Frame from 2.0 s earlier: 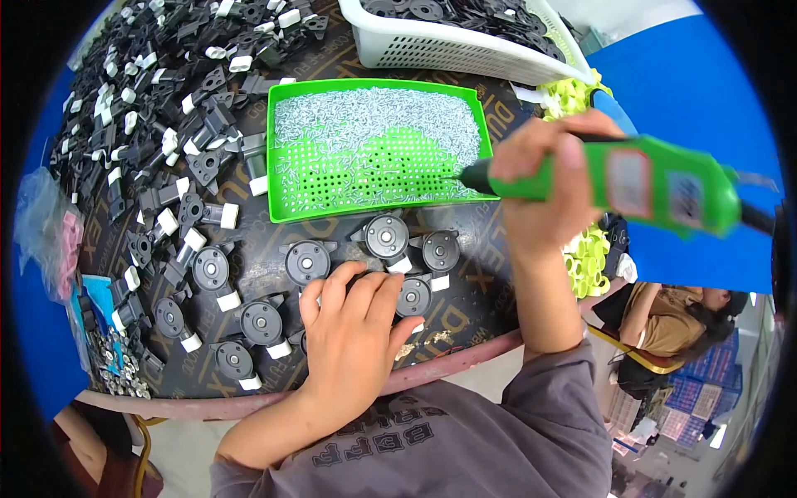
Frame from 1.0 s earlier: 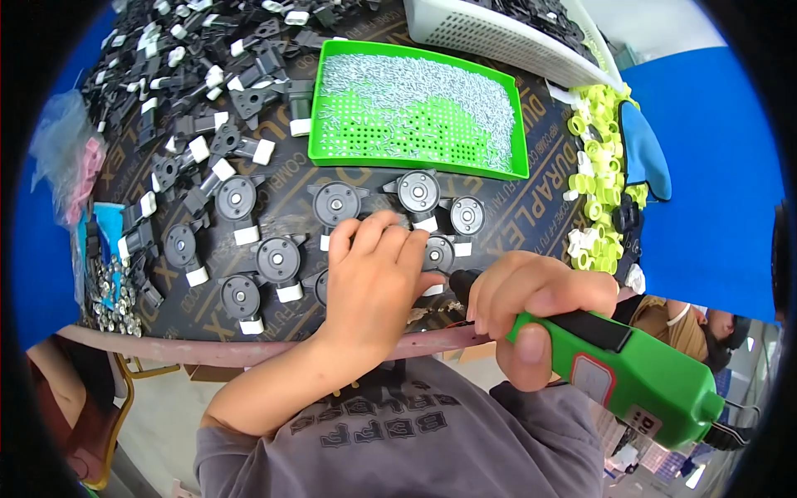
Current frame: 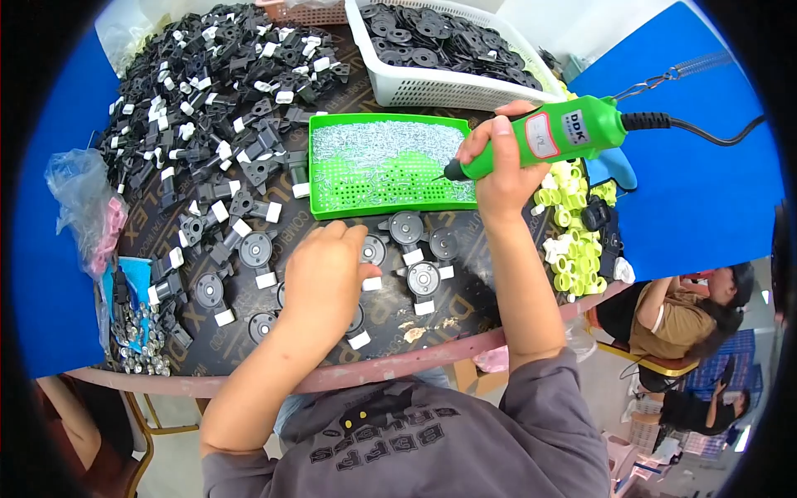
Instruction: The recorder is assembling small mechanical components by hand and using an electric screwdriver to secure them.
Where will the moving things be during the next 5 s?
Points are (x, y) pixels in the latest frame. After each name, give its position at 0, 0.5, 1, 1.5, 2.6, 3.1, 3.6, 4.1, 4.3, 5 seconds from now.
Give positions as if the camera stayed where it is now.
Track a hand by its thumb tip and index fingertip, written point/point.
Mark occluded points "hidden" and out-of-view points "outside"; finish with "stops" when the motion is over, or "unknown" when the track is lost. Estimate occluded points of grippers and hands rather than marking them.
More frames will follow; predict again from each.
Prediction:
green electric screwdriver: (538, 137) (539, 152) (538, 154) (538, 155) (528, 259) (507, 232) (539, 176) (533, 149) (535, 152) (489, 219)
round black component with white tip: (369, 250) (378, 253) (377, 250) (377, 251) (391, 255) (390, 258) (387, 262) (384, 264) (385, 263) (390, 261)
left hand: (368, 271)/(357, 247) (376, 273)/(363, 248) (374, 268)/(363, 248) (377, 274)/(367, 235) (388, 277)/(378, 240) (388, 279)/(379, 240) (386, 280)/(375, 242) (386, 286)/(369, 240) (385, 284)/(369, 241) (383, 281)/(373, 250)
right hand: (496, 117)/(499, 110) (498, 128)/(501, 120) (500, 130)/(503, 120) (499, 132)/(504, 122) (505, 297)/(516, 226) (451, 253)/(460, 207) (493, 184)/(492, 147) (479, 135)/(487, 121) (482, 135)/(489, 122) (421, 255)/(435, 193)

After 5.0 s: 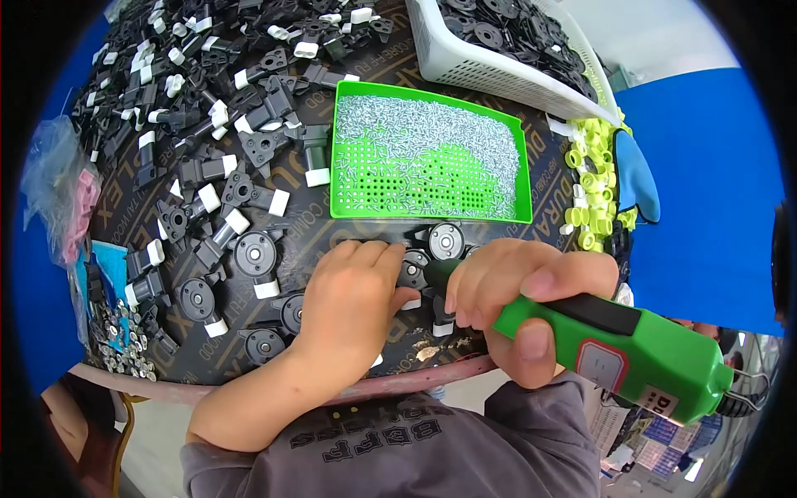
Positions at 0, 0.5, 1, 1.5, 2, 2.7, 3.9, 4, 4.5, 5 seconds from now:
green electric screwdriver: (595, 339) (602, 325) (612, 218) (623, 236) (591, 365) (589, 352) (611, 371) (599, 375) (588, 366) (624, 219)
left hand: (403, 295)/(397, 260) (403, 290)/(397, 254) (407, 298)/(399, 242) (409, 293)/(401, 241) (411, 294)/(414, 242) (409, 294)/(410, 242) (415, 298)/(420, 279) (415, 296)/(419, 250) (411, 289)/(411, 242) (398, 312)/(397, 255)
right hand: (498, 344)/(540, 281) (517, 324)/(543, 261) (569, 180)/(581, 160) (591, 198)/(601, 171) (518, 383)/(555, 324) (531, 371)/(558, 312) (589, 419)/(621, 356) (560, 413)/(596, 345) (478, 374)/(507, 318) (600, 179)/(603, 157)

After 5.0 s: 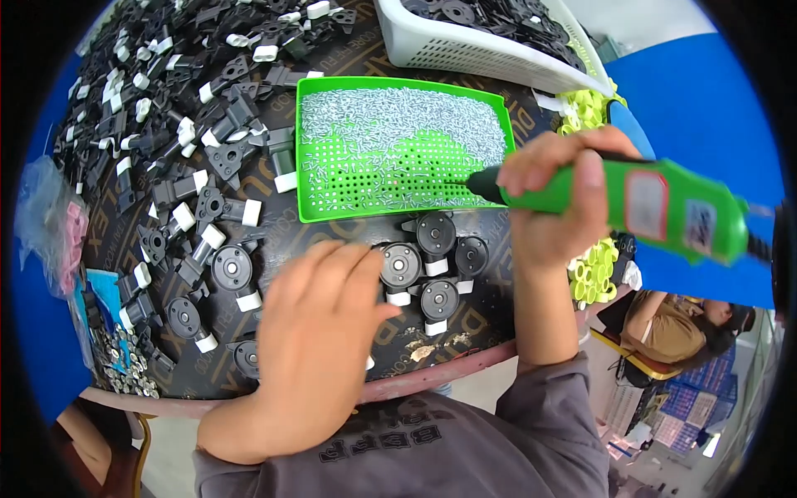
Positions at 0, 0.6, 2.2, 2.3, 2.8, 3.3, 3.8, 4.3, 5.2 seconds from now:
green electric screwdriver: (620, 199) (609, 200) (634, 213) (623, 200) (607, 182) (540, 448) (535, 432) (613, 168) (600, 434)
round black component with white tip: hidden (350, 346) (391, 308) (391, 310) (392, 309) (391, 307) (395, 305) (379, 326) (391, 313)
left hand: (382, 315)/(373, 257) (356, 373)/(336, 331) (400, 332)/(388, 283) (402, 332)/(388, 282) (400, 334)/(381, 287) (398, 329)/(379, 284) (402, 327)/(381, 284) (358, 388)/(286, 416) (405, 326)/(392, 274)
right hand: (589, 155)/(591, 129) (569, 153)/(577, 128) (616, 173)/(614, 144) (601, 156)/(601, 132) (565, 144)/(568, 121) (476, 454)/(514, 411) (423, 419)/(456, 373) (582, 129)/(588, 113) (563, 457)/(598, 406)

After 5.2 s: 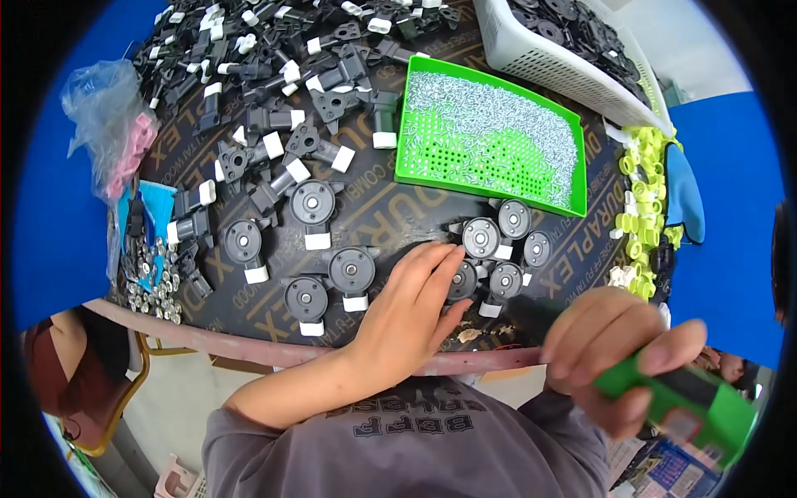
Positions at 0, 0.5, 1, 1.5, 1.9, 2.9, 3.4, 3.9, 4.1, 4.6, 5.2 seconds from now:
green electric screwdriver: (654, 388) (602, 393) (628, 376) (679, 247) (651, 191) (640, 391) (621, 403) (618, 395) (603, 381) (605, 350) (660, 198)
round black component with white tip: (458, 280) (457, 280) (459, 280) (474, 294) stops
round black component with white tip: (351, 269) (351, 269) (351, 269) (359, 269) (422, 277) (430, 277) (433, 275) (435, 277) stops
left hand: (459, 304)/(462, 247) (457, 304)/(461, 252) (461, 302)/(467, 251) (371, 296)/(352, 246) (430, 304)/(420, 252) (440, 299)/(426, 239) (428, 293)/(432, 280) (435, 298)/(436, 274) (438, 299)/(430, 246) (443, 303)/(435, 250) (442, 315)/(428, 246)
right hand: (618, 416)/(654, 359) (531, 406)/(559, 360) (573, 418)/(587, 351) (673, 209)/(678, 184) (624, 154)/(628, 138) (624, 427)/(659, 348) (586, 448)/(628, 380) (589, 452)/(630, 374) (561, 405)/(601, 332) (512, 350)/(547, 289) (640, 156)/(643, 145)

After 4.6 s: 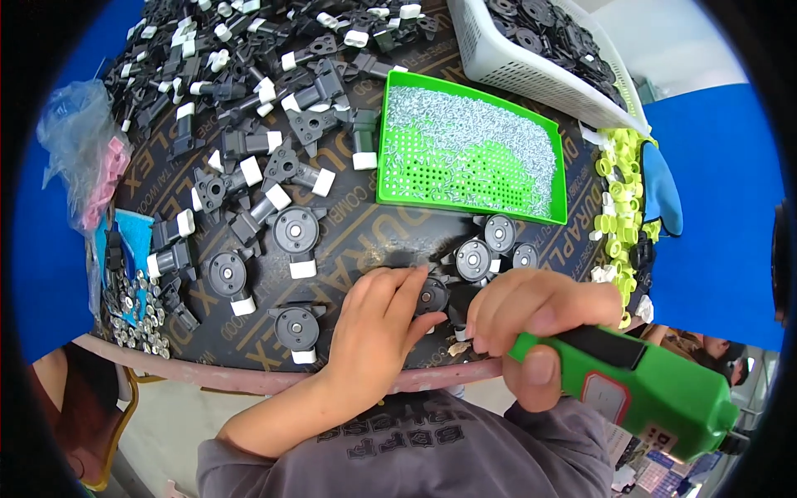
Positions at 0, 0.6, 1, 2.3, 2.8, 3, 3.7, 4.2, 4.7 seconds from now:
green electric screwdriver: (604, 371) (647, 207) (650, 216) (615, 362) (648, 209) (644, 207) (601, 414) (589, 408) (590, 402)
right hand: (516, 376)/(547, 316) (628, 167)/(629, 155) (631, 174)/(634, 160) (571, 410)/(604, 334) (630, 170)/(631, 151) (625, 167)/(626, 149) (560, 463)/(600, 410) (528, 438)/(554, 394) (535, 431)/(561, 386)

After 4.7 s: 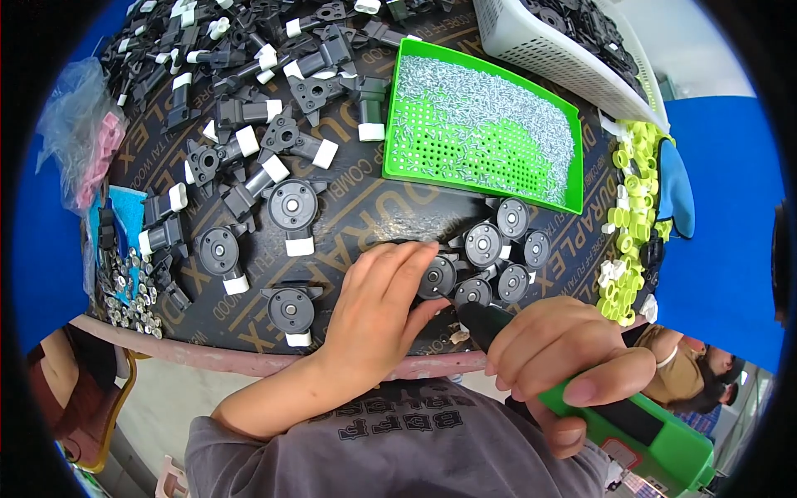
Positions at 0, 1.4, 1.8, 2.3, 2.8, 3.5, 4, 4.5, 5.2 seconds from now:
green electric screwdriver: (600, 413) (632, 403) (706, 241) (670, 214) (665, 222) (581, 443) (581, 433) (580, 423) (665, 203)
round black component with white tip: (433, 276) (436, 275) (451, 270) stops
round black component with white tip: (290, 310) (290, 310) (288, 308) (403, 295) stops
left hand: (434, 304)/(432, 245) (439, 304)/(434, 241) (295, 337)/(286, 293) (402, 322)/(400, 271) (408, 323)/(406, 271) (416, 319)/(417, 268) (414, 319)/(415, 269) (414, 319)/(416, 269) (415, 327)/(395, 259)
right hand: (540, 438)/(573, 394) (576, 453)/(623, 374) (705, 203)/(707, 175) (629, 168)/(636, 150) (632, 177)/(640, 156) (490, 443)/(543, 409) (505, 448)/(550, 407) (485, 432)/(525, 382) (641, 157)/(648, 138)

